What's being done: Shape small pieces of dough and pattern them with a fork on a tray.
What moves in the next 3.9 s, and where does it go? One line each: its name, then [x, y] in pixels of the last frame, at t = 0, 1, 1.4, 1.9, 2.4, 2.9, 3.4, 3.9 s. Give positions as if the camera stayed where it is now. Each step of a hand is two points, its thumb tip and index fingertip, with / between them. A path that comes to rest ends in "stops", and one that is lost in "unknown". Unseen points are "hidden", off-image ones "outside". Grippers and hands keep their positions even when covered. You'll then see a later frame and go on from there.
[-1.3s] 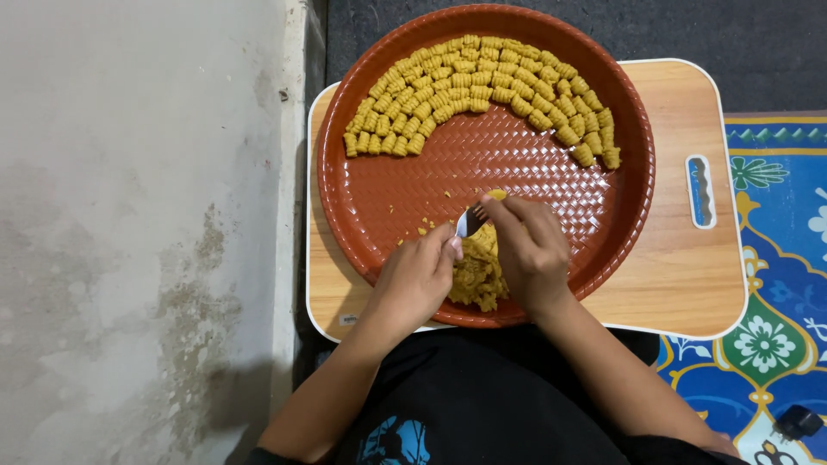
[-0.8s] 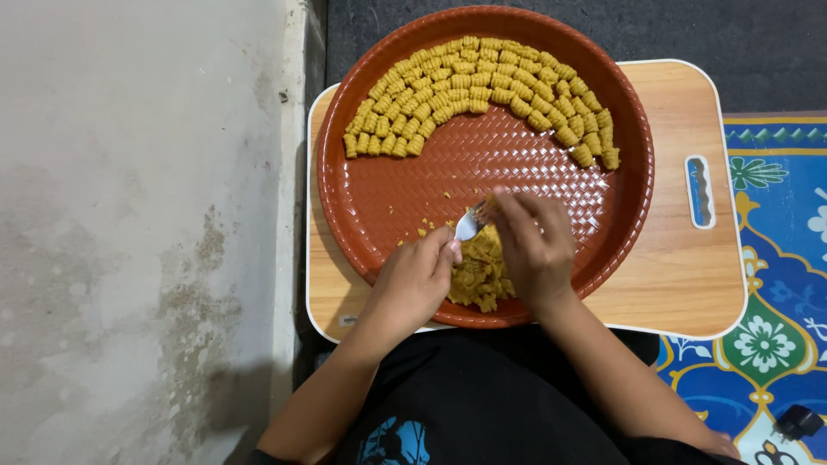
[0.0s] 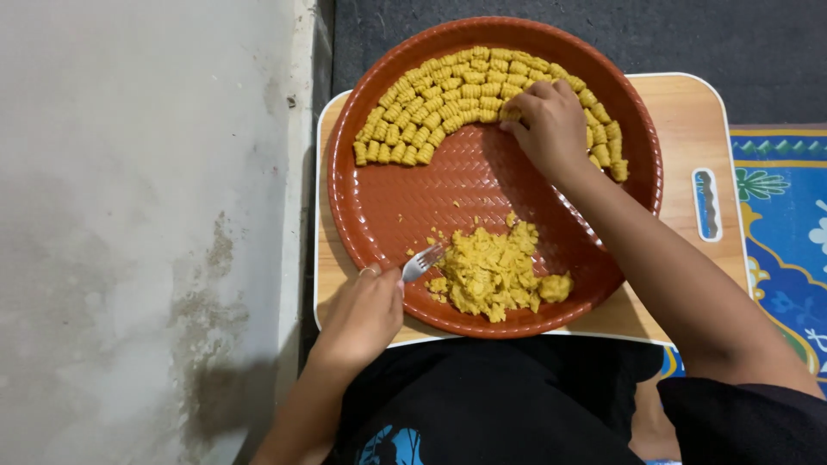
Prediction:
metal fork: [404, 275] [416, 274] [387, 287] stops
small lump of yellow dough: hidden [524, 245] [519, 245] [523, 232] [506, 253] [512, 245] [518, 239] hidden
left hand: [397, 282]/[395, 282] [411, 281]/[407, 280] [493, 278]/[466, 256] [502, 282]/[478, 264] [505, 266]/[479, 263] [498, 248]/[495, 258] [498, 257]/[485, 276] [499, 262]/[498, 253]
right hand: [510, 123]/[510, 108] [534, 253]/[527, 234] [513, 255]/[507, 240] [525, 234]/[513, 208] [508, 274]/[503, 228] [509, 254]/[500, 236] [524, 243]/[520, 228] [505, 270]/[497, 243]

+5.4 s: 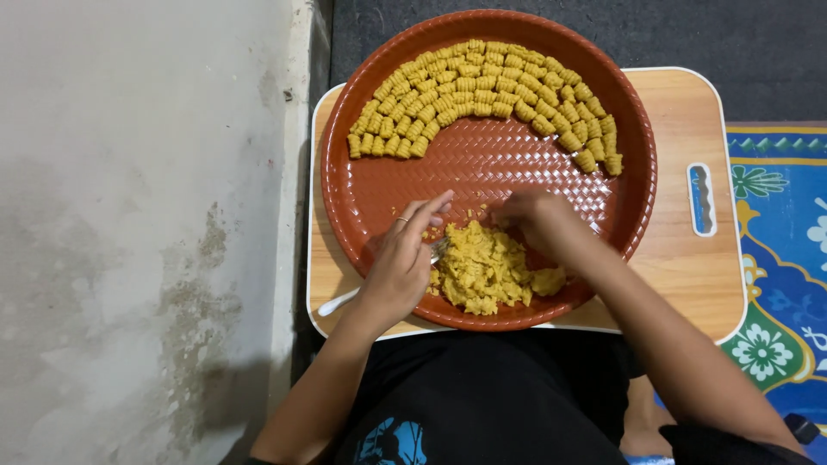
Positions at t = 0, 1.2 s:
right hand: [519, 211]/[490, 210] [454, 202]/[441, 198]

